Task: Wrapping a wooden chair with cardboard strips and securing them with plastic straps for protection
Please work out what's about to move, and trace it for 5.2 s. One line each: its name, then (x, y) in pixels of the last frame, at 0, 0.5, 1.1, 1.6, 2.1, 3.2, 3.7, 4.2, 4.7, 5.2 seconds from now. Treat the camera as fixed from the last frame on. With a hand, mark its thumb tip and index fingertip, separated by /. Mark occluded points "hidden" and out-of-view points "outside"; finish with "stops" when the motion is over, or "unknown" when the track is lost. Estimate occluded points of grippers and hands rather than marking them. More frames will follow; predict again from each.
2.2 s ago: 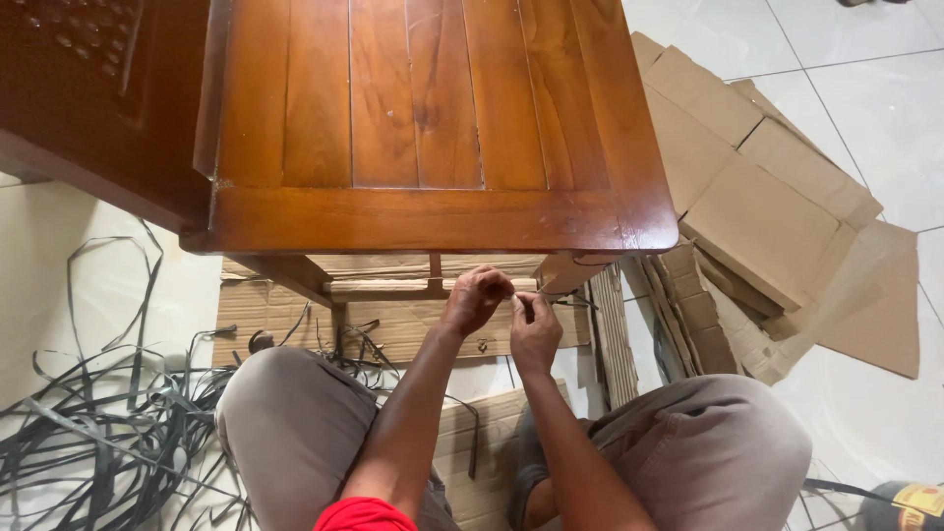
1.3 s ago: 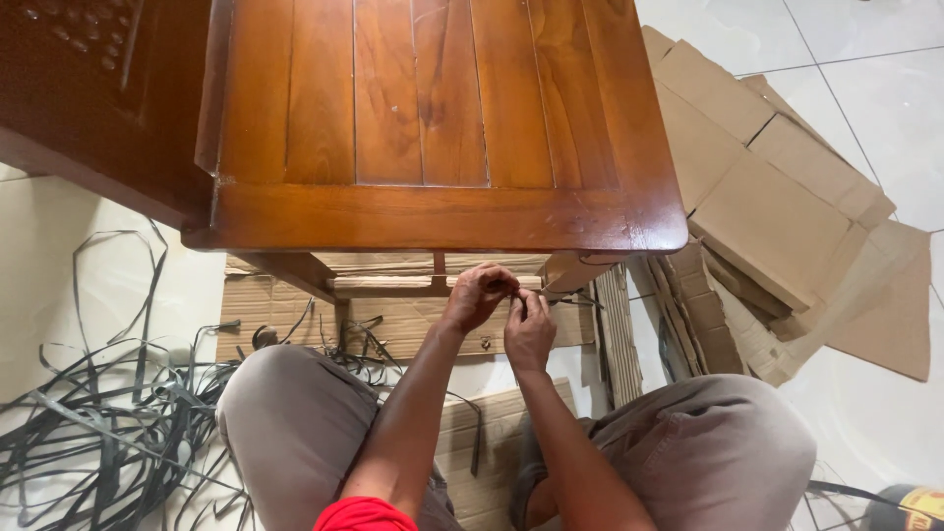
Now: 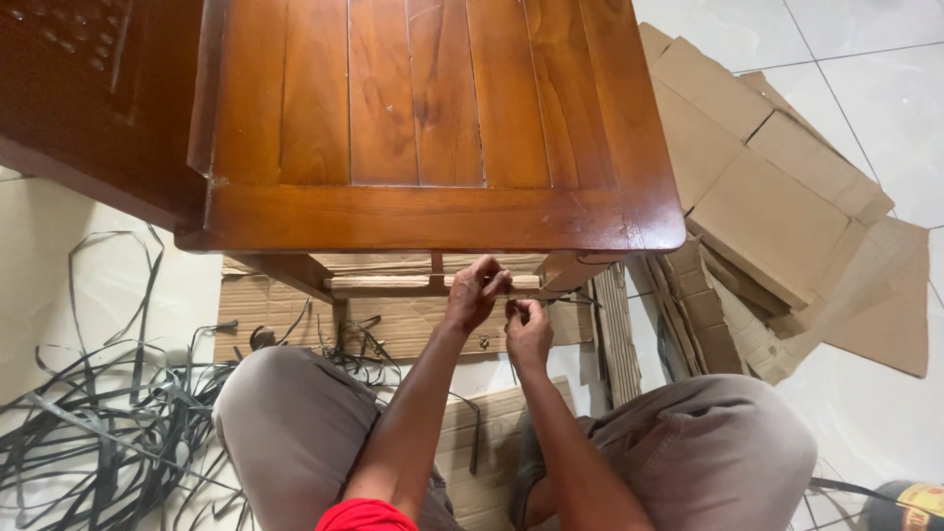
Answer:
left hand: (512, 274)/(509, 278) (509, 271)/(506, 277) (503, 267)/(503, 274) (507, 271)/(507, 273) (497, 288)/(492, 257) (506, 290)/(507, 283) stops
right hand: (513, 309)/(510, 307) (512, 308)/(505, 301) (509, 311)/(498, 304) (507, 309)/(495, 304) (507, 310)/(498, 305) (504, 306)/(507, 292) (504, 304)/(500, 297) (507, 297)/(503, 296) stops

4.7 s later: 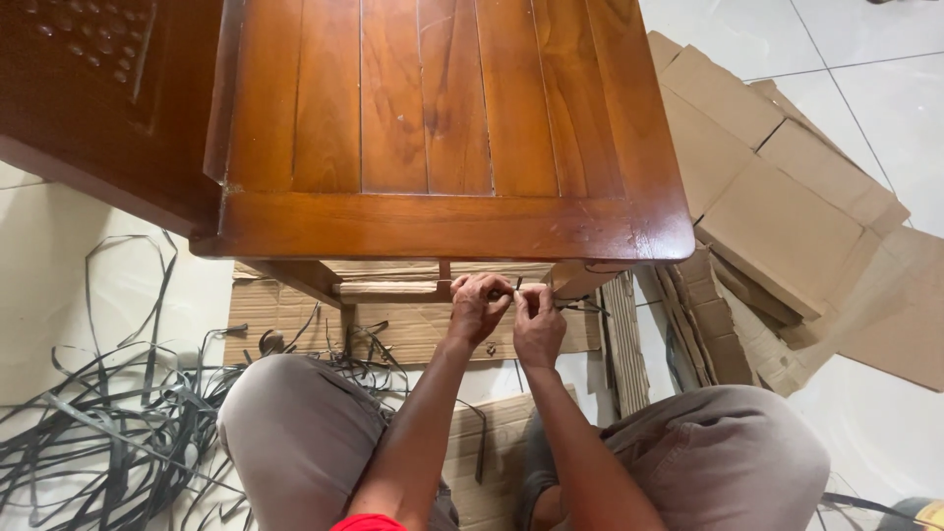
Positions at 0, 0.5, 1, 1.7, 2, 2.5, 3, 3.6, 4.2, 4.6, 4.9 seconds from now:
left hand: (512, 296)/(513, 293) (512, 297)/(514, 294) (512, 298)/(514, 295) (510, 297)/(511, 291) (511, 297)/(512, 292) (509, 297)/(508, 292) (509, 296)/(509, 296) (505, 292)/(507, 290) (505, 291)/(505, 290) (496, 292)/(502, 285) (473, 298)/(475, 294)
right hand: (513, 292)/(522, 293) (515, 298)/(514, 295) (516, 299)/(519, 298) (515, 303)/(514, 300) (512, 303)/(512, 299) (513, 300)/(510, 295) (510, 300)/(509, 296) (513, 314)/(513, 315) (504, 331)/(505, 334) (491, 363)/(493, 369) (469, 389)/(469, 380)

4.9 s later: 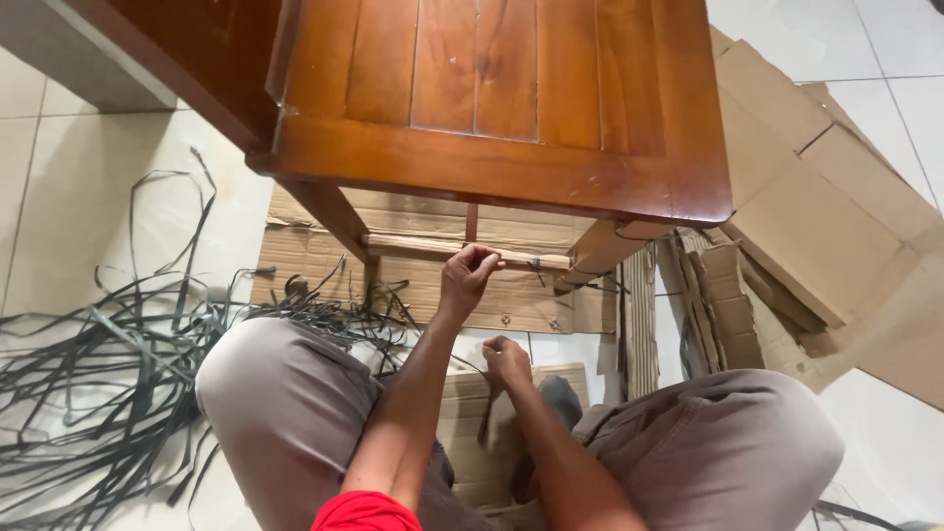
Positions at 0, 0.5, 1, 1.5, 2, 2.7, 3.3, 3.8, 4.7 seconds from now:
short black plastic strap: hidden hidden hidden hidden (373, 341) (411, 323) (489, 318) (485, 336) (479, 282)
left hand: (497, 259)/(500, 256) (430, 341)/(430, 339) (381, 358)/(379, 345) (366, 346)/(351, 332) (352, 341)/(349, 333) (411, 348)/(407, 336) (474, 356)/(476, 345) (472, 285)/(481, 266) (480, 278)/(477, 268)
right hand: (481, 355)/(482, 347) (443, 384)/(446, 361) (421, 376)/(424, 372) (395, 393)/(392, 387) (395, 354)/(395, 350) (408, 319)/(410, 318) (487, 299)/(485, 302) (479, 335)/(484, 339) (486, 280)/(494, 293)

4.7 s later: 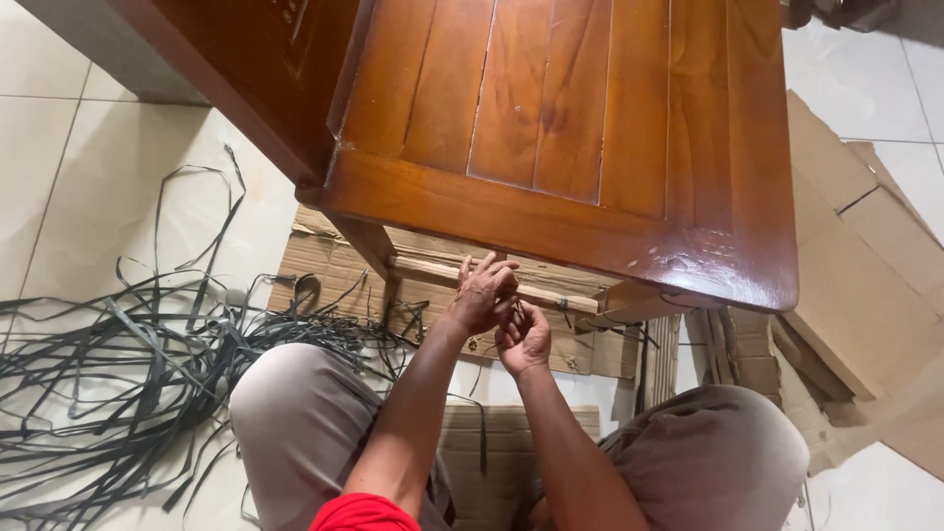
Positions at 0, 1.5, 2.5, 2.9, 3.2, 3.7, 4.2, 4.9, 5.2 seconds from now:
short black plastic strap: (515, 304) (513, 304) (524, 282) (525, 292) (516, 308) (520, 303) stops
left hand: (516, 300)/(513, 289) (521, 281)/(521, 282) (521, 294)/(523, 286) (524, 287)/(521, 283) (526, 286)/(522, 282) (528, 283)/(525, 279) (522, 279)/(518, 280) (527, 292)/(527, 293) (523, 284)/(521, 283)
right hand: (522, 303)/(530, 317) (516, 309)/(502, 310) (529, 267)/(527, 273) (542, 284)/(536, 298) (513, 316)/(508, 330) (517, 309)/(523, 297) (516, 309)/(510, 314) (522, 314)/(514, 308) (518, 320)/(510, 315)

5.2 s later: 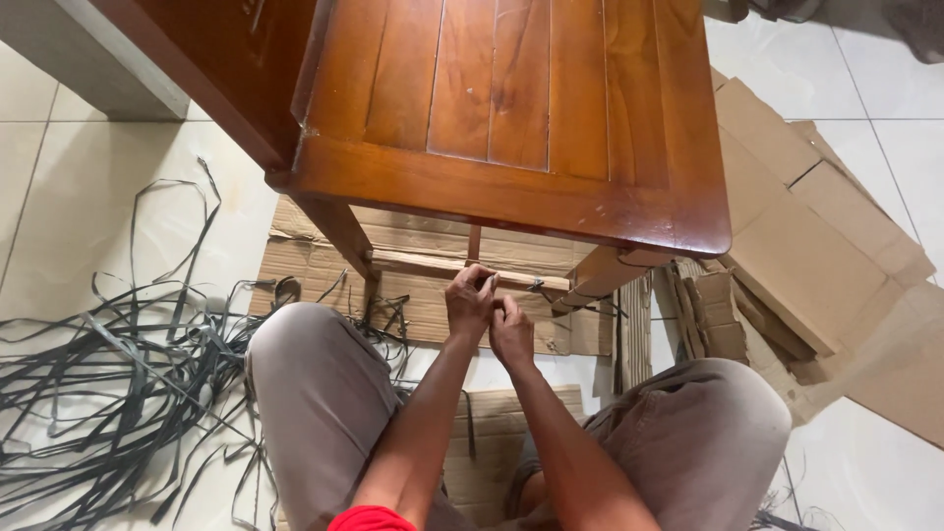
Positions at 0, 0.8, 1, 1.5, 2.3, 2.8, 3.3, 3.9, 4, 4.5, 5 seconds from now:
short black plastic strap: (494, 291) (498, 284) (498, 285) (497, 289) (500, 279) (504, 273) (505, 271) (493, 278) stops
left hand: (498, 277)/(496, 276) (495, 289)/(491, 287) (499, 290)/(497, 288) (499, 302)/(498, 296) (499, 271)/(497, 270) (495, 280)/(496, 279) (496, 280)/(497, 275) (488, 279)/(496, 272) (492, 284)/(498, 274) (487, 277)/(492, 270) (494, 275)/(496, 273)
right hand: (496, 312)/(489, 308) (492, 307)/(490, 308) (508, 292)/(503, 299) (495, 283)/(501, 281) stops

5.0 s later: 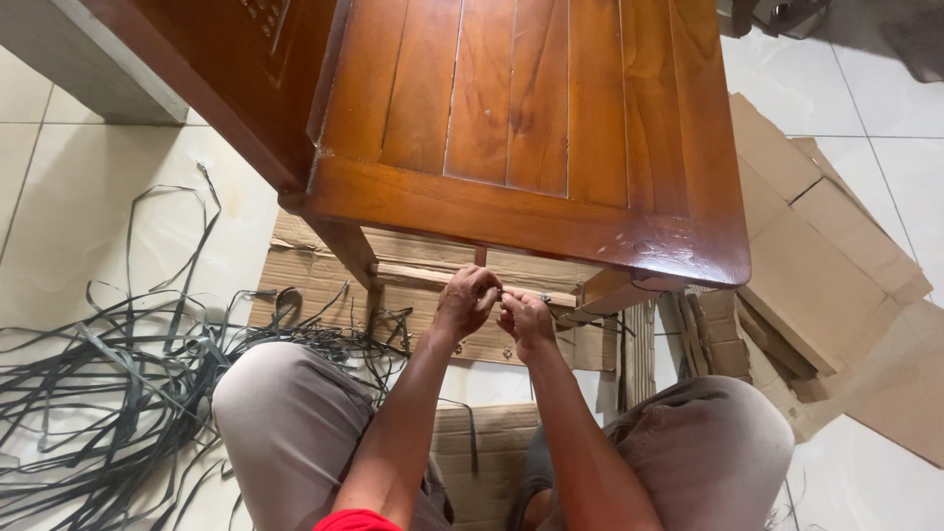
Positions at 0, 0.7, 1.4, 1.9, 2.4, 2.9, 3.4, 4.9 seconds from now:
left hand: (496, 289)/(499, 287) (488, 276)/(490, 277) (487, 273)/(489, 274) (494, 287)/(497, 286) stops

